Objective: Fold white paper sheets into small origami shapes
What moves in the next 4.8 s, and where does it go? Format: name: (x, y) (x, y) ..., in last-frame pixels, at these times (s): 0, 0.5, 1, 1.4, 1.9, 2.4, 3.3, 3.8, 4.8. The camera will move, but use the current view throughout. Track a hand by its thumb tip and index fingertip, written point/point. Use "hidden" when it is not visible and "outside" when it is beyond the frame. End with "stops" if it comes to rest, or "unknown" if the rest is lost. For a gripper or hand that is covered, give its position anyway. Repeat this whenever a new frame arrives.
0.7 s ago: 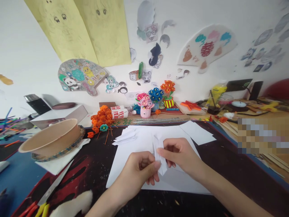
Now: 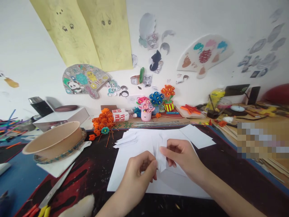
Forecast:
folded white origami paper: (161, 155) (162, 153) (161, 153) (159, 172) (161, 175) (163, 175) (159, 160) (156, 160) (156, 159)
left hand: (159, 161)/(157, 173) (159, 161)/(157, 164) (155, 156)/(154, 157) (156, 156)/(152, 167) (152, 153)/(151, 172) (150, 151)/(151, 169) (156, 160)/(152, 155) (150, 164)/(152, 165) (147, 165)/(148, 171)
right hand: (158, 150)/(168, 159) (160, 147)/(170, 157) (158, 149)/(169, 159) (154, 169)/(162, 174) (156, 175)/(167, 176) (155, 170)/(168, 174) (159, 163)/(168, 166) (161, 162)/(158, 165) (162, 160)/(163, 164)

